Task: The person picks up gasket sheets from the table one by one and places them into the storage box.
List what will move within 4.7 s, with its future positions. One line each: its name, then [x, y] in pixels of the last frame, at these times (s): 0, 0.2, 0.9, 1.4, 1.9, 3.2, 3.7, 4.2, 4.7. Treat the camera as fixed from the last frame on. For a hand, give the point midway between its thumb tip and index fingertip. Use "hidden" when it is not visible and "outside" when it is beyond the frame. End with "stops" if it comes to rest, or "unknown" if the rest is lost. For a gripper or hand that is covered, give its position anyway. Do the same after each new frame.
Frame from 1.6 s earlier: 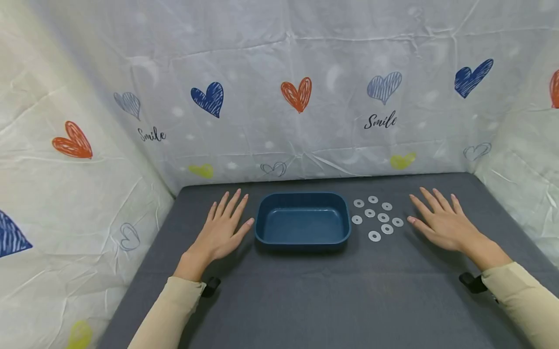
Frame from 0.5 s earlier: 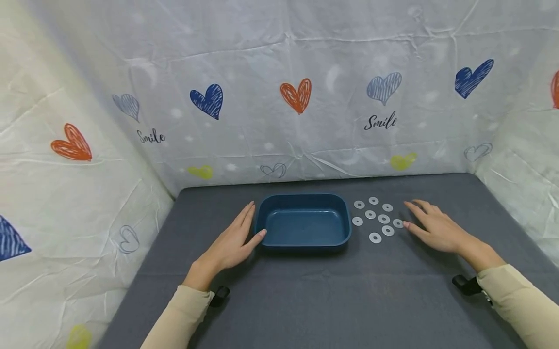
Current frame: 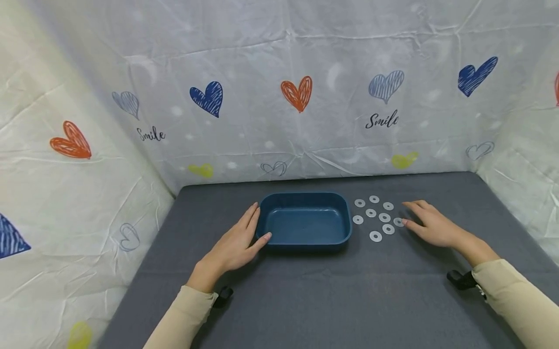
round silver gasket washer: [399, 222] [399, 222] [398, 222] [397, 222] [397, 222] [384, 214] [365, 213] [342, 211] [327, 212]
right hand: [381, 211] [380, 212] [377, 219] [376, 220] [377, 220] [363, 214] [345, 213] [322, 213] [307, 214]

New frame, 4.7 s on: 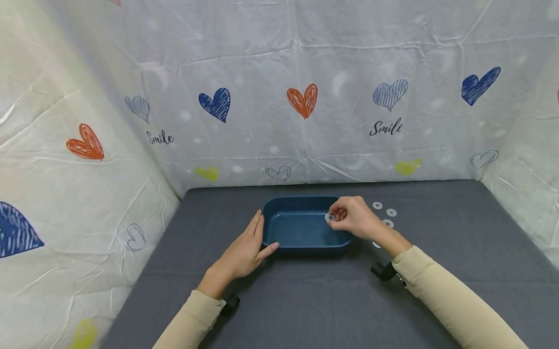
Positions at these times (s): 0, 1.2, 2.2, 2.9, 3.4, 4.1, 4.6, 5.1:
round silver gasket washer: [330, 217] [299, 213] [293, 220] stops
right hand: [310, 218] [280, 213] [274, 218] [275, 220] [287, 219] [302, 221] [324, 219] [344, 222]

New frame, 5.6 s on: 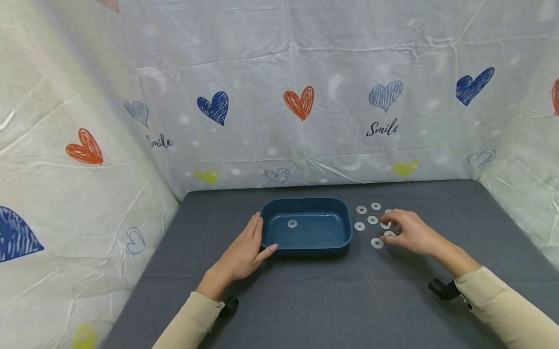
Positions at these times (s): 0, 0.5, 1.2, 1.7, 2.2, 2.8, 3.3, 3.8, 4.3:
round silver gasket washer: [390, 235] [390, 235] [388, 235] [388, 235] [388, 235] [389, 235] [392, 231] [389, 225] [377, 219]
right hand: [360, 229] [367, 233] [368, 233] [369, 233] [369, 234] [368, 235] [370, 230] [367, 224] [354, 219]

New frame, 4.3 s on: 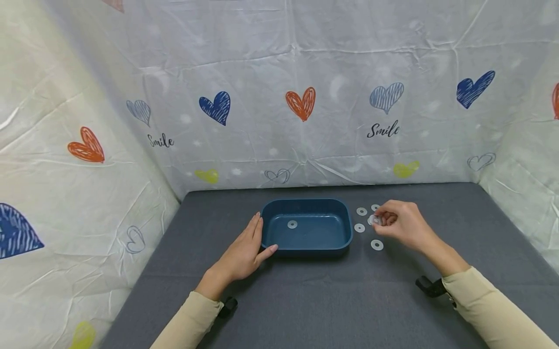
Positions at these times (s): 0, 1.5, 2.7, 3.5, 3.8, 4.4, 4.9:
round silver gasket washer: [377, 220] [317, 219] [288, 226] [284, 236] stops
right hand: [354, 220] [298, 219] [269, 224] [264, 234] [264, 233] [274, 230] [294, 233]

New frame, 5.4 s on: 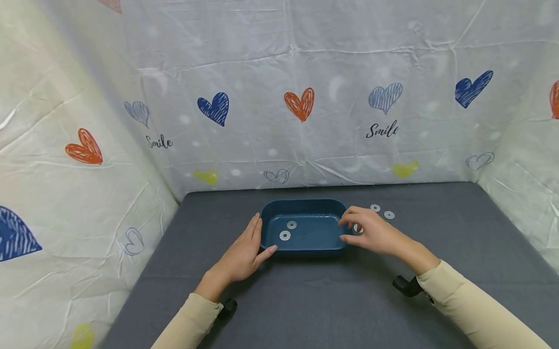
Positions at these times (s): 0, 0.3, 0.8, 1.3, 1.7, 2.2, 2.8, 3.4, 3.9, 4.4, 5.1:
round silver gasket washer: [376, 245] [376, 245] [376, 245] [376, 245] [375, 245] [375, 244] [375, 245] [377, 235] [374, 224] [367, 220] [353, 215]
right hand: [321, 231] [336, 235] [352, 238] [353, 243] [354, 242] [355, 242] [356, 242] [355, 235] [353, 226] [347, 221] [333, 217]

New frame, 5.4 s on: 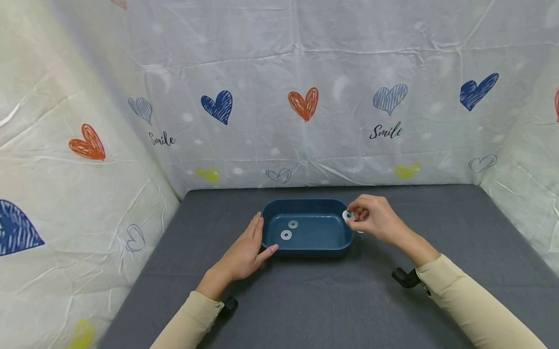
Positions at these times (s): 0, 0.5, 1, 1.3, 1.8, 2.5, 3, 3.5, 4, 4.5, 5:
round silver gasket washer: [348, 215] [337, 216] [328, 216] [322, 216] [314, 217] [306, 219] stops
right hand: [328, 216] [318, 217] [308, 218] [303, 216] [294, 217] [287, 219] [286, 219] [285, 220] [286, 220] [295, 219] [309, 219]

